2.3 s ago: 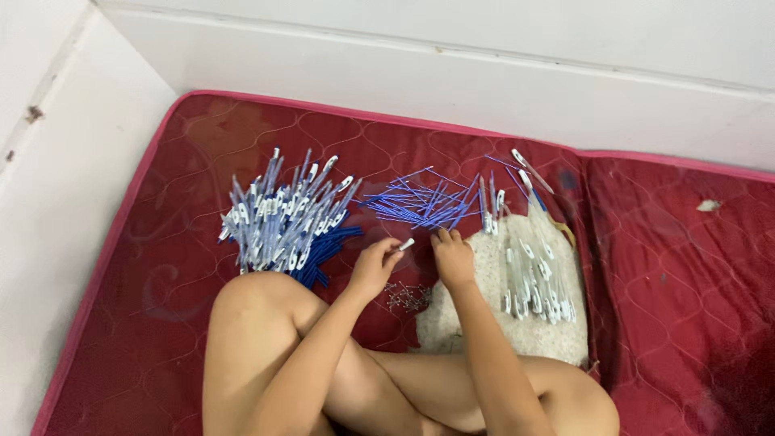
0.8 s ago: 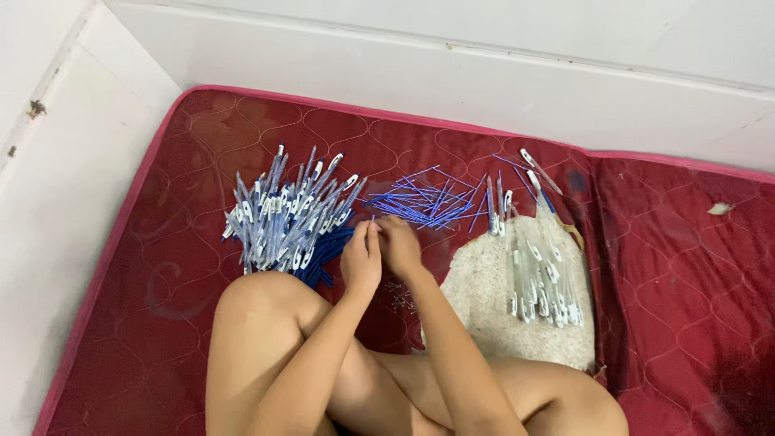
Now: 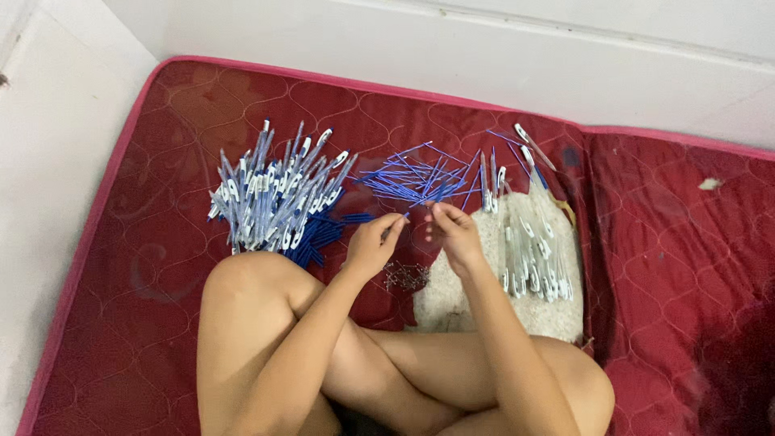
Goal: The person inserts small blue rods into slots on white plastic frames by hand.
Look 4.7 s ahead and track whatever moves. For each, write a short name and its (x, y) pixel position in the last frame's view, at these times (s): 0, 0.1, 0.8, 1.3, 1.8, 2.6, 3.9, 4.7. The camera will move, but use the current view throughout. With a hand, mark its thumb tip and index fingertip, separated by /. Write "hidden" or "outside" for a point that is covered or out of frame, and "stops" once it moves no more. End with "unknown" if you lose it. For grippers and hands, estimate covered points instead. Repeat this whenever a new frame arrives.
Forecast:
clear pen barrel with white clip: (387, 233) (393, 241) (401, 249) (401, 248) (400, 248) (397, 247) (405, 249) (409, 248)
thin blue ink refill: (404, 217) (413, 228) (421, 239) (422, 237) (421, 236) (420, 236) hidden hidden
left hand: (404, 222)/(407, 219) (412, 232)/(415, 228) (420, 242)/(425, 239) (420, 241)/(422, 238) (420, 240)/(421, 237) (416, 239)/(417, 234) (418, 248)/(422, 240) (420, 254)/(419, 246)
right hand: (435, 207)/(428, 206) (447, 216)/(439, 215) (435, 231)/(424, 231) (434, 230)/(429, 233) (432, 230)/(428, 234) (429, 234)/(435, 223) (436, 226)/(430, 231) (423, 238)/(425, 236)

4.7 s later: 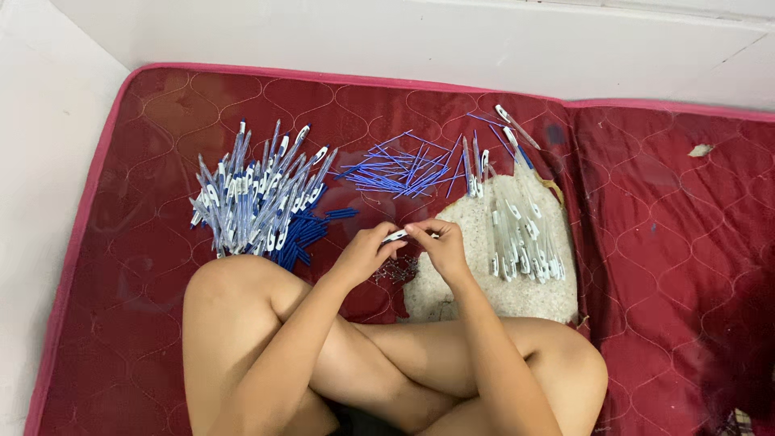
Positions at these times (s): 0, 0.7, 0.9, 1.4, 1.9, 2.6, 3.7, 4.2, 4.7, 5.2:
clear pen barrel with white clip: (391, 239) (394, 245) (395, 237) (391, 231) (394, 233) (250, 160) hidden hidden hidden hidden
clear pen barrel with white clip: hidden hidden hidden hidden hidden hidden (374, 225) (300, 192) (299, 188) (316, 183)
left hand: (401, 244)/(400, 235) (406, 251)/(403, 256) (404, 243)/(400, 241) (400, 240)/(395, 232) (398, 243)/(391, 235) (258, 174)/(240, 170) (346, 198)/(361, 224) (286, 162)/(288, 166) (285, 157)/(286, 161) (322, 169)/(320, 170)
right hand: (405, 227)/(407, 224) (405, 227)/(417, 255) (413, 223)/(412, 242) (414, 228)/(408, 223) (415, 227)/(409, 227) (472, 233)/(491, 220) (395, 239)/(403, 246) (347, 196)/(334, 174) (333, 183)/(331, 180) (427, 187)/(417, 182)

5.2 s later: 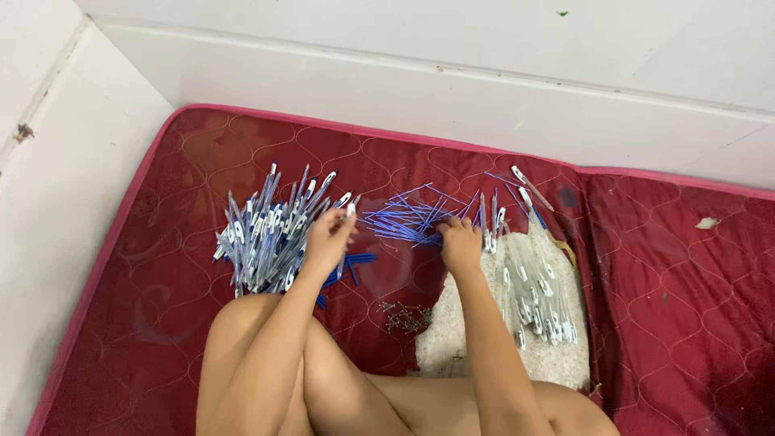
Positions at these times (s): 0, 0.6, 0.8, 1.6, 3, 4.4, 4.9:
clear pen barrel with white clip: (346, 228) (368, 249) (368, 251) (384, 257) (368, 253) (373, 261) (373, 262)
thin blue ink refill: hidden hidden (441, 243) (419, 242) (393, 290) (409, 270) (411, 269)
left hand: (354, 216)/(351, 216) (379, 243)/(374, 238) (382, 247)/(378, 239) (389, 268)/(388, 251) (378, 254)/(381, 252) (393, 273)/(394, 270) (393, 268)/(394, 275)
right hand: (448, 238)/(439, 232) (447, 246)/(443, 244) (448, 244)/(444, 245) (430, 239)/(437, 237) (383, 303)/(386, 295) (396, 276)/(396, 273) (404, 271)/(402, 269)

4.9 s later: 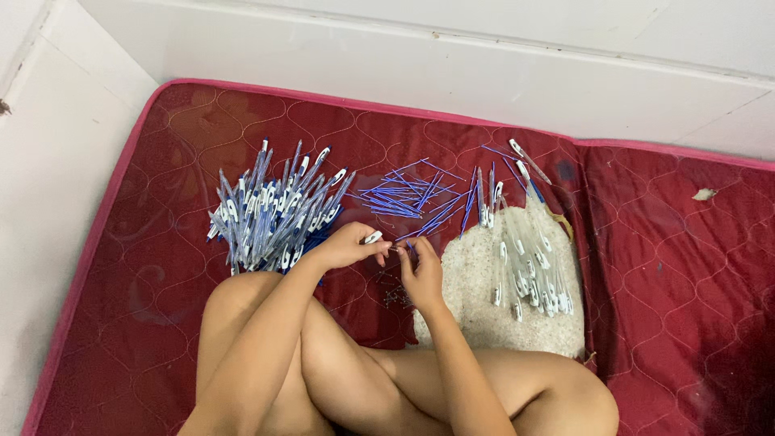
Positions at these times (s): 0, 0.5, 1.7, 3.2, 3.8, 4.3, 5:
clear pen barrel with white clip: (368, 240) (370, 249) (375, 258) (380, 252) (350, 210) (373, 234) (377, 251)
thin blue ink refill: (407, 246) (416, 242) (397, 257) (409, 246) (403, 238) (398, 232) (403, 257)
left hand: (389, 245)/(390, 252) (386, 260)/(386, 262) (386, 273)/(380, 268) (403, 264)/(407, 252) (368, 203)/(369, 202) (387, 238)/(391, 234) (397, 261)/(401, 255)
right hand: (400, 248)/(398, 247) (412, 246)/(413, 244) (391, 257)/(386, 254) (401, 241)/(394, 228) (344, 261)/(357, 250) (418, 270)/(422, 260) (426, 275)/(424, 264)

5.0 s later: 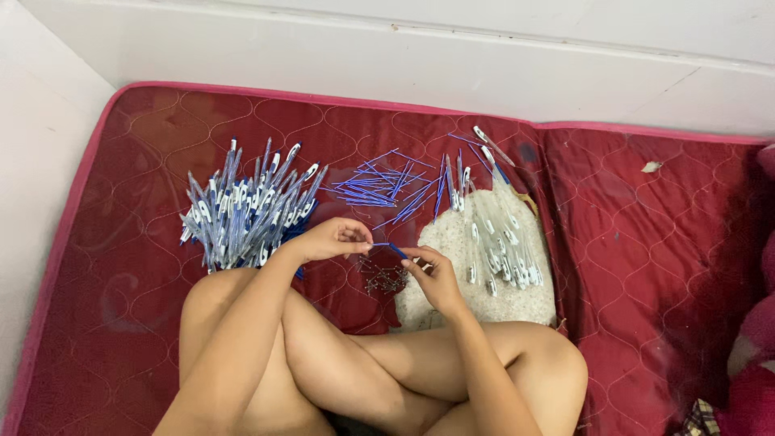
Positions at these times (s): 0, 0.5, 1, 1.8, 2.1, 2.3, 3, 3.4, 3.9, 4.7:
clear pen barrel with white clip: (351, 241) (351, 242) (350, 242) (377, 251) (385, 254) (389, 251) (353, 222) (228, 191) hidden hidden
clear pen barrel with white clip: hidden hidden hidden hidden hidden hidden hidden hidden (478, 242) (343, 224)
left hand: (371, 249)/(374, 243) (371, 252)/(375, 245) (370, 250)/(372, 244) (380, 259)/(387, 251) (387, 272)/(396, 250) (386, 262)/(387, 253) (349, 231)/(350, 225) (244, 215)/(233, 199) (314, 190)/(309, 184) (345, 202)/(344, 206)
right hand: (401, 260)/(398, 250) (401, 260)/(397, 250) (401, 260)/(398, 250) (401, 254)/(400, 248) (403, 250)/(406, 238) (408, 247)/(408, 241) (403, 249)/(402, 246) (457, 255)/(469, 246) (472, 257)/(473, 260) (360, 265)/(368, 257)

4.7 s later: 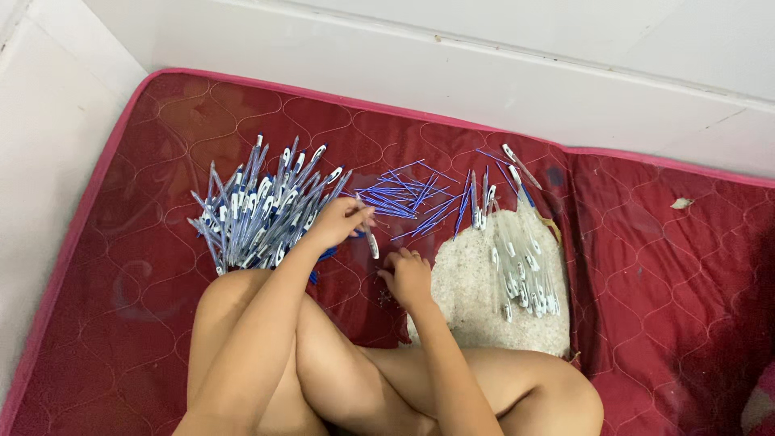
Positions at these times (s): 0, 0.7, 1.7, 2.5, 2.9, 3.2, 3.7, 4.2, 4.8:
clear pen barrel with white clip: (368, 231) (392, 223) (396, 239) (386, 218) (385, 224) (388, 225) (389, 228) hidden hidden
thin blue ink refill: hidden hidden hidden hidden (454, 222) (462, 216) (450, 214) (389, 215) (360, 190)
left hand: (373, 210)/(371, 214) (379, 221)/(374, 213) (383, 251)/(386, 239) (381, 234)/(384, 219) (380, 237)/(383, 223) (382, 240)/(385, 226) (381, 240)/(385, 226) (386, 215)/(394, 218) (358, 192)/(361, 193)
right hand: (379, 274)/(387, 266) (427, 241)/(430, 240) (423, 236)/(420, 229) (393, 256)/(386, 254) (463, 225)/(456, 213) (480, 215)/(477, 207) (468, 212)/(462, 203) (390, 215)/(387, 210) (357, 241)/(359, 234)

